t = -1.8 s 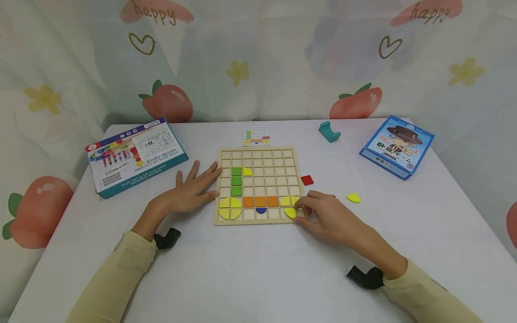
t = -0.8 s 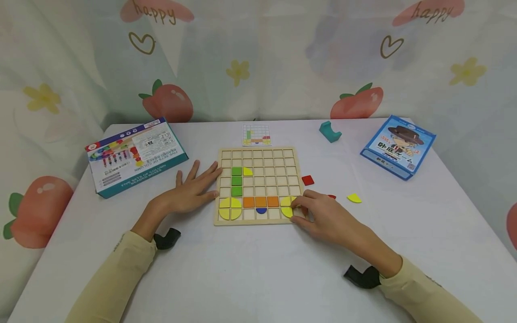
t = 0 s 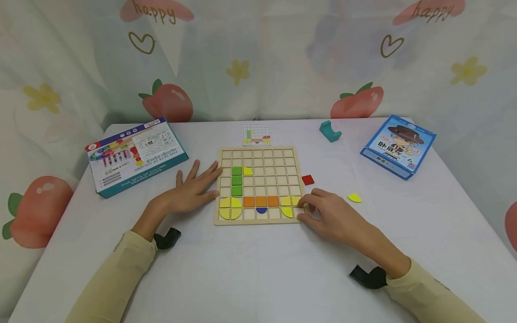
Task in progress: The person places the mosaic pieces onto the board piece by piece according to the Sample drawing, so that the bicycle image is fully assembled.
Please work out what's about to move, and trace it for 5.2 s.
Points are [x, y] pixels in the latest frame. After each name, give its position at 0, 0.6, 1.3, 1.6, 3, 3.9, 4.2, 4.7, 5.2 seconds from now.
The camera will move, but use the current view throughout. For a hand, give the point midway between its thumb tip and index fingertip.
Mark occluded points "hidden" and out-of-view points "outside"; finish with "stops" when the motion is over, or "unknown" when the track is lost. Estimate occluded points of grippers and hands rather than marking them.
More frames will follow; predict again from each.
yellow quarter-circle tile: [355, 197] [354, 197] [353, 197] [354, 198] [348, 201] [328, 206] [315, 211] [301, 211] [299, 212]
right hand: [307, 214] [335, 202] [361, 200] [359, 201] [355, 206] [333, 210] [321, 214] [308, 215] [306, 215]

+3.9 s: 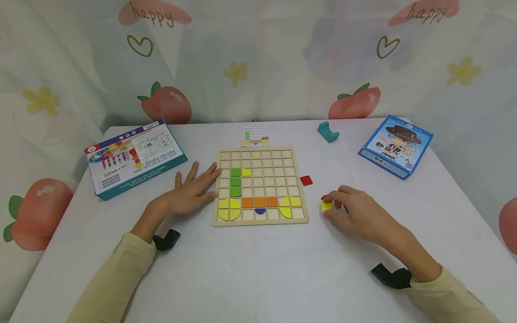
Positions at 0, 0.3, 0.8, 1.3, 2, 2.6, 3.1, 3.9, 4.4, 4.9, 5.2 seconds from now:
yellow quarter-circle tile: [326, 206] [313, 211] [300, 211] stops
right hand: [332, 210] [319, 214] [307, 215] [305, 215] [304, 215] [321, 205] [329, 193] [319, 182] [320, 184] [319, 186] [316, 189]

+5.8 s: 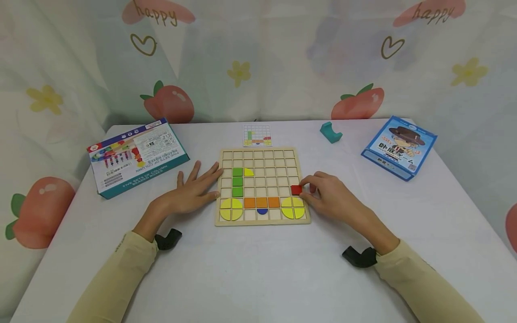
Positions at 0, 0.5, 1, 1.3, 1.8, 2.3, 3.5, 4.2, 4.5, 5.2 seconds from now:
red quarter-circle tile: [329, 202] [329, 202] [329, 202] [329, 202] [329, 202] [330, 199] [328, 198] [297, 190] [288, 191] [286, 190]
right hand: [309, 193] [308, 193] [310, 192] [326, 189] [341, 199] [342, 204] [340, 202] [308, 192] [300, 192] [297, 192]

